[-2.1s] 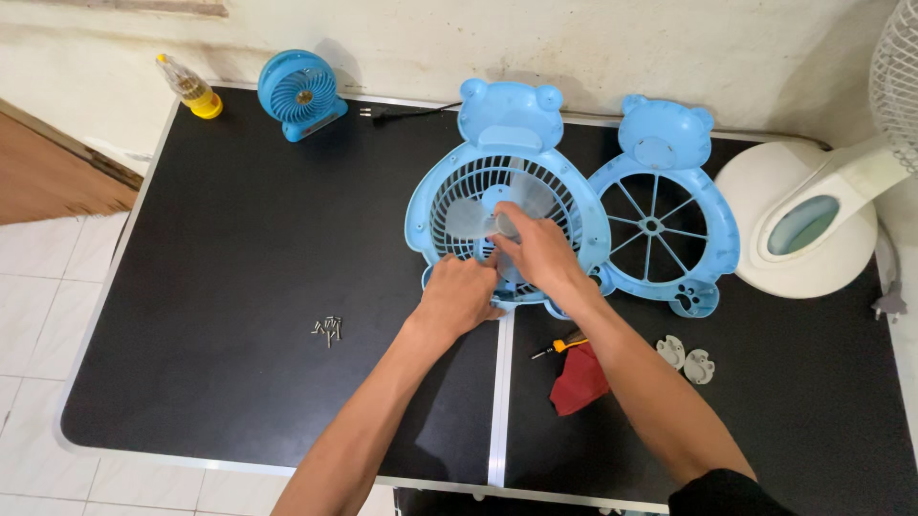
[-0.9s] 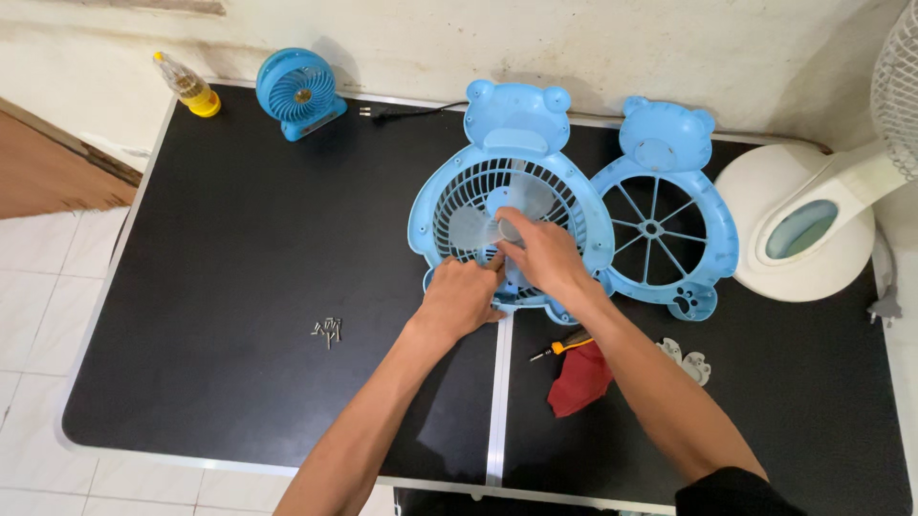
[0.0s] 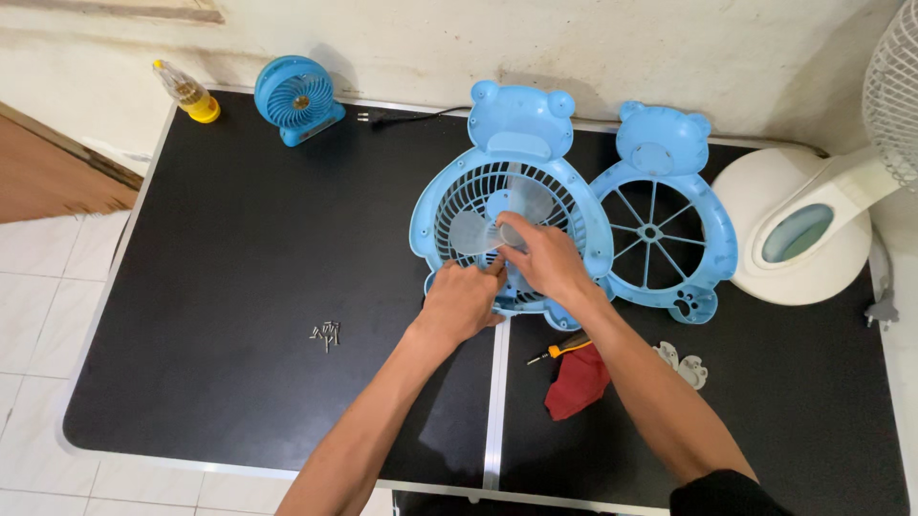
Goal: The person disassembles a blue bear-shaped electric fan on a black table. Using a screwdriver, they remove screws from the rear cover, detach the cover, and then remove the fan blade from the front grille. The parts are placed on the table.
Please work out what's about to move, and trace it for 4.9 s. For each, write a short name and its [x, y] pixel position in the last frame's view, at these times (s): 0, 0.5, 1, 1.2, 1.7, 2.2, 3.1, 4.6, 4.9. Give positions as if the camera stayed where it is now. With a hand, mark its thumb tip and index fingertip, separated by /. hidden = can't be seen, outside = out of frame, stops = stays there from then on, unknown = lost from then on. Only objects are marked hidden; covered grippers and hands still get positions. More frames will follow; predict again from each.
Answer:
left hand: [498, 324]/[500, 266] [504, 329]/[502, 271] [507, 331]/[504, 266] [507, 332]/[503, 267] [507, 336]/[504, 272] [512, 336]/[504, 269] [507, 327]/[497, 284] [505, 330]/[499, 281] [509, 329]/[500, 289]

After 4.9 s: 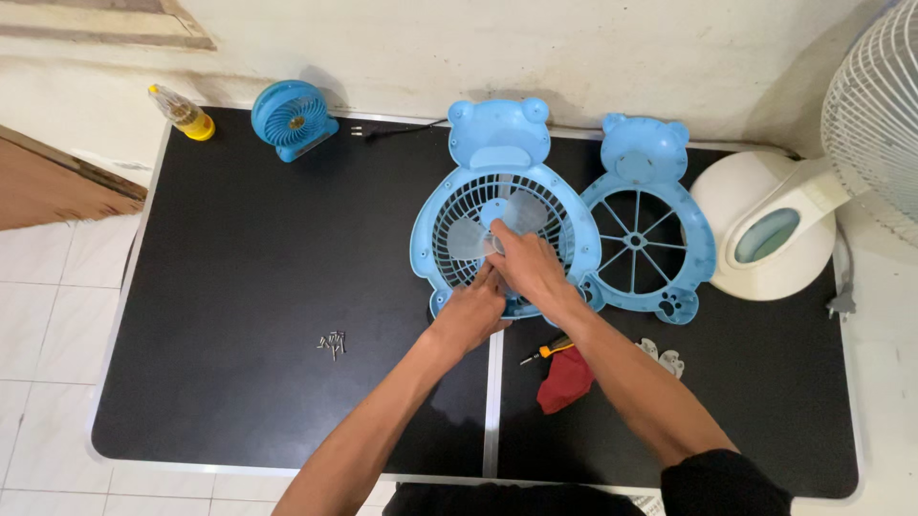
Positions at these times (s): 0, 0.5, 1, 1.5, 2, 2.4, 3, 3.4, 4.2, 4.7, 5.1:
translucent three-blade fan propeller: [496, 241] [500, 241] [502, 243] [563, 154] [520, 212] [513, 236] [515, 244] [490, 242] [481, 247] [487, 252] [490, 254]
left hand: [505, 327]/[496, 289] [504, 326]/[494, 294] [504, 326]/[496, 293] [499, 316]/[502, 299] [523, 338]/[509, 295] [526, 335]/[511, 290] [507, 275]/[495, 259] [463, 240]/[482, 247] [471, 243]/[484, 243] [482, 254]/[479, 239] [487, 258]/[474, 236]
right hand: [490, 256]/[497, 234] [493, 256]/[500, 233] [499, 261]/[507, 240] [536, 174]/[554, 146] [505, 227]/[517, 183] [497, 246]/[535, 193] [502, 256]/[525, 215] [485, 280]/[498, 220] [519, 249]/[526, 256] [524, 256]/[536, 224] [514, 269]/[551, 228]

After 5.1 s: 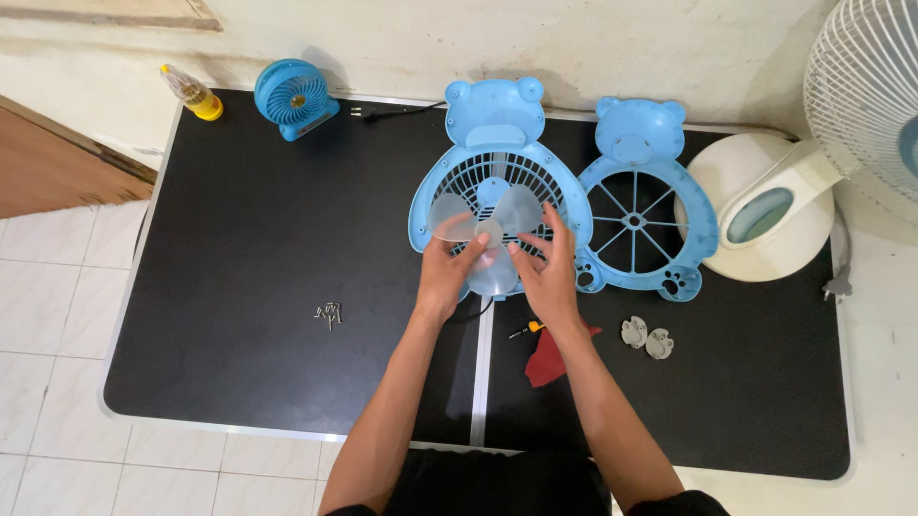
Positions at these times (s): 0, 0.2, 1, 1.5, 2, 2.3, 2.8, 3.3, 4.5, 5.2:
translucent three-blade fan propeller: [488, 232] [489, 234] [506, 231] [538, 241] [614, 274] [665, 307] [708, 346] [724, 340] [728, 334] [707, 341]
left hand: [485, 236]/[472, 215] [486, 237]/[461, 212] [470, 231]/[449, 205] [479, 240]/[475, 209] [560, 268]/[550, 232] [610, 304]/[597, 253] [619, 330]/[623, 309] [610, 334]/[616, 317] [582, 315]/[585, 296] [466, 279]/[468, 267]
right hand: [512, 247]/[548, 205] [501, 256]/[529, 214] [520, 255]/[522, 237] [521, 264]/[543, 223] [594, 289]/[623, 257] [641, 317]/[673, 292] [684, 349]/[718, 338] [703, 340]/[734, 335] [698, 314]/[733, 303] [574, 268]/[590, 247]

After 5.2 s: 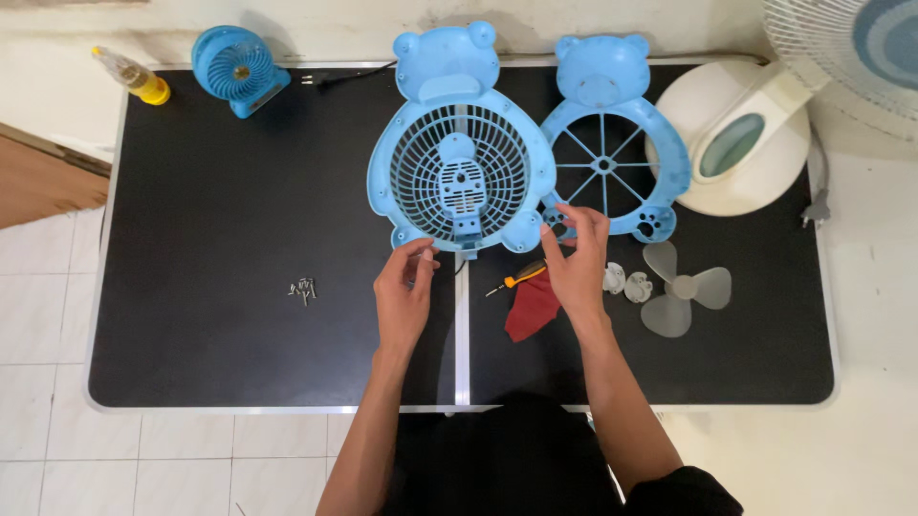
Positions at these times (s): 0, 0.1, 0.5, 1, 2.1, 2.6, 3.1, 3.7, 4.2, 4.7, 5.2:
orange and black screwdriver: [518, 278] [518, 278] [518, 278] [518, 278] [521, 290] [537, 254] [527, 202] [503, 179] [489, 179] stops
left hand: [430, 254]/[431, 241] [426, 250]/[428, 237] [432, 232]/[434, 220] [481, 268]/[474, 248] [474, 265]/[471, 251] [471, 257]/[466, 252] [489, 250]/[474, 226] [503, 245]/[475, 215] [498, 246]/[481, 211] stops
right hand: [543, 230]/[557, 206] [539, 228]/[553, 203] [556, 228]/[567, 212] [530, 276]/[532, 255] [531, 300]/[536, 280] [550, 262]/[554, 238] [533, 209]/[550, 182] [501, 189]/[510, 160] [488, 190]/[488, 159] [482, 188]/[482, 157] [480, 184]/[490, 160]

